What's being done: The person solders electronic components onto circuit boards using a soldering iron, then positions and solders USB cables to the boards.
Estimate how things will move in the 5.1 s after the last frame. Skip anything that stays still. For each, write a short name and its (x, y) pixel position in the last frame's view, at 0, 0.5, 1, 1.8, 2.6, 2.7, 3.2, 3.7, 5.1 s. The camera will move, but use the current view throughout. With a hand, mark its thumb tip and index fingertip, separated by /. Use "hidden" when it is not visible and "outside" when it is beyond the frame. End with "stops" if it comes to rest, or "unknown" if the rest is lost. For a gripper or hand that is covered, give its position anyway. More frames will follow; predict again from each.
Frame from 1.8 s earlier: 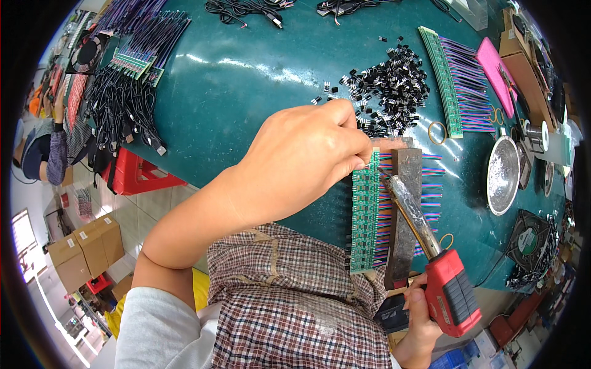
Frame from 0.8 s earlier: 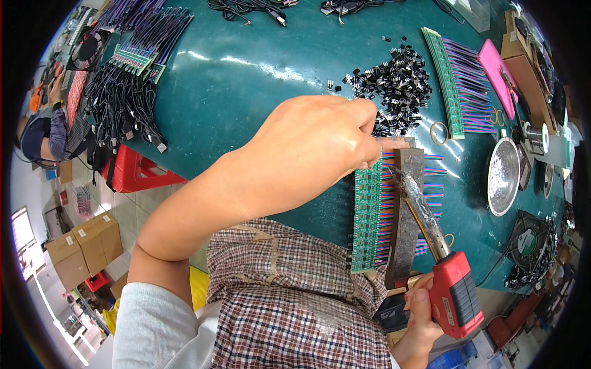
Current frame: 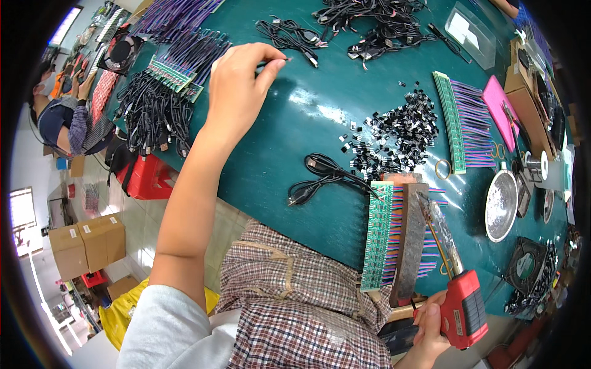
red soldering gun: (461, 300) (483, 258) (474, 266) (440, 304) (445, 305) (447, 306) (458, 307) (466, 305) (437, 310)
black bundled USB cable: (325, 167) (325, 167) (325, 167) (325, 167) (325, 167) (325, 167) (325, 167) (339, 155) (338, 157)
black bundled USB cable: (263, 65) (370, 258) (364, 236) (357, 206) (357, 207) (357, 207) hidden hidden (369, 207)
left hand: (280, 64)/(278, 57) (389, 256)/(396, 248) (378, 290)/(395, 283) (366, 204)/(366, 200) (366, 203)/(365, 200) (366, 203)/(365, 200) (376, 205)/(380, 200) (387, 208)/(381, 205) (370, 205)/(368, 201)
right hand: (432, 302)/(434, 304) (404, 276)/(450, 246) (405, 292)/(434, 264) (402, 310)/(414, 300) (409, 308)/(422, 301) (411, 309)/(423, 303) (425, 309)/(436, 297) (433, 308)/(445, 293) (397, 315)/(408, 306)

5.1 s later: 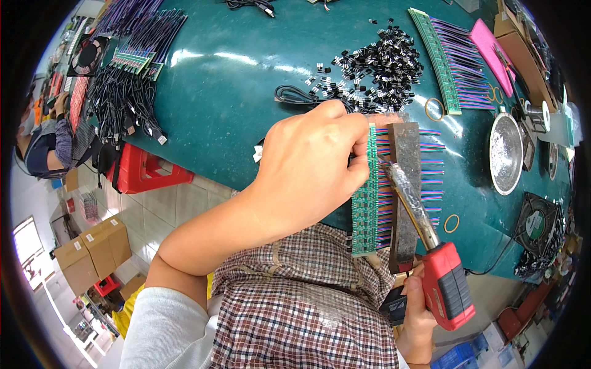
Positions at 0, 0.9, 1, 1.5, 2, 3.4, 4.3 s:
red soldering gun: (444, 275) (458, 271) (459, 268) (459, 267) (481, 259) (480, 242) (441, 269)
black bundled USB cable: (352, 159) (297, 172) stops
black bundled USB cable: hidden (240, 16) (229, 48) (229, 65) (266, 88) (333, 157) (349, 150)
black bundled USB cable: hidden outside (229, 6) (238, 28) hidden (250, 92) (250, 92)
left hand: (352, 155)/(348, 150) (245, 34)/(256, 24) (240, 47)/(236, 43) (239, 52)/(221, 47) (303, 91)/(300, 77) (350, 162)/(346, 156) (354, 158)/(343, 149)
right hand: (399, 282)/(411, 272) (427, 274)/(436, 268) (428, 272)/(436, 265) (429, 271)/(437, 263) (438, 261)/(455, 248) (432, 247)/(452, 226) (399, 278)/(410, 269)

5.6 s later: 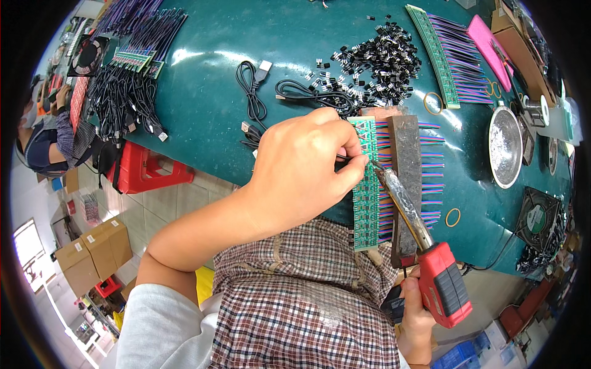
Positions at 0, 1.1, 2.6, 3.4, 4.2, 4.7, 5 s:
red soldering gun: (440, 275) (454, 274) (441, 277) (447, 279) (436, 283) (440, 284) (446, 282)
black bundled USB cable: (341, 161) (297, 163) stops
black bundled USB cable: (251, 88) (251, 88) (333, 167) (336, 169) (351, 175) (326, 175) (311, 174)
left hand: (354, 158)/(345, 151) (308, 140)/(330, 126) (352, 167)/(346, 161) (351, 166)/(346, 163) (358, 168)/(350, 169) (356, 168)/(352, 169) (353, 166)/(349, 169)
right hand: (397, 284)/(410, 272) (416, 278)/(428, 270) (398, 285)/(410, 272) (410, 281)/(422, 269) (392, 291)/(404, 279) (396, 289)/(405, 281) (400, 290)/(414, 279)

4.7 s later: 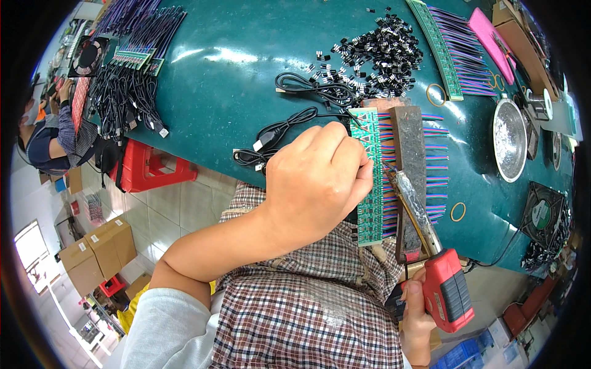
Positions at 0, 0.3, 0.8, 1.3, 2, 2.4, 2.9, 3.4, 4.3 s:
red soldering gun: (445, 280) (451, 278) (452, 272) (453, 270) (476, 271) (478, 261) (468, 253) (454, 280) (442, 283)
black bundled USB cable: (328, 169) (312, 169) (286, 171) stops
black bundled USB cable: hidden hidden outside (238, 67) (335, 179) (339, 209) (342, 207) (343, 176) (347, 176)
left hand: (358, 161)/(354, 161) (355, 159)/(351, 160) outside (239, 71)/(229, 48) (347, 180)/(351, 172) (366, 210)/(367, 202) (366, 202)/(364, 198) (356, 169)/(350, 169) (355, 168)/(351, 169)
right hand: (400, 285)/(410, 277) (405, 286)/(418, 274) (423, 274)/(431, 269) (425, 272)/(434, 265) (432, 274)/(444, 263) (407, 273)/(450, 217) (391, 274)/(433, 208) (408, 288)/(425, 268) (398, 288)/(410, 279)

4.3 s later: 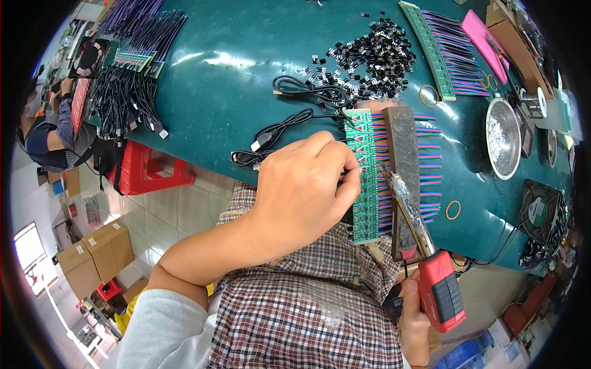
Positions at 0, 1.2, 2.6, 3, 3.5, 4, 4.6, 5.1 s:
red soldering gun: (439, 282) (434, 287) (445, 275) (450, 272) (482, 220) (500, 241) (440, 284) (427, 277)
black bundled USB cable: (343, 176) (347, 178) (296, 184) stops
black bundled USB cable: hidden hidden (258, 6) (205, 50) (341, 207) (345, 219) (340, 164) (346, 160)
left hand: (351, 169)/(346, 170) (352, 170)/(346, 169) outside outside (377, 221)/(378, 215) (375, 225)/(378, 218) (353, 173)/(350, 167) (353, 170)/(348, 164)
right hand: (395, 288)/(407, 279) (394, 288)/(403, 285) (410, 260)/(422, 254) (420, 270)/(429, 264) (400, 243)/(444, 202) (414, 242)/(461, 217) (402, 287)/(417, 272) (388, 285)/(400, 277)

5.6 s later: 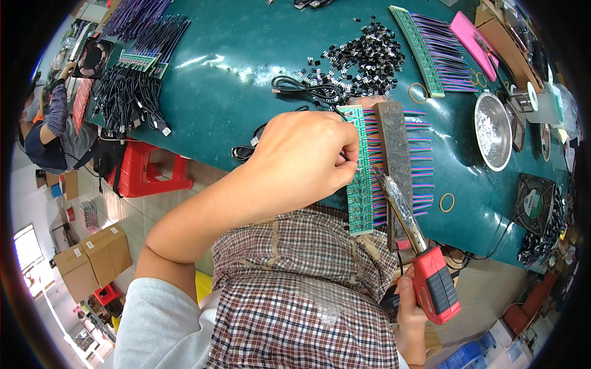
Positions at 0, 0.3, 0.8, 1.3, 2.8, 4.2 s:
red soldering gun: (432, 277) (429, 279) (424, 278) (430, 282) (437, 271) (466, 203)
black bundled USB cable: (343, 161) (344, 162) (345, 167) (346, 167) (287, 182) hidden
black bundled USB cable: hidden hidden hidden hidden (263, 9) (349, 190)
right hand: (393, 281)/(403, 275) (390, 286)/(402, 277) (385, 286)/(397, 277) (391, 287)/(401, 280) (413, 272)/(421, 263) (395, 222)/(432, 187)

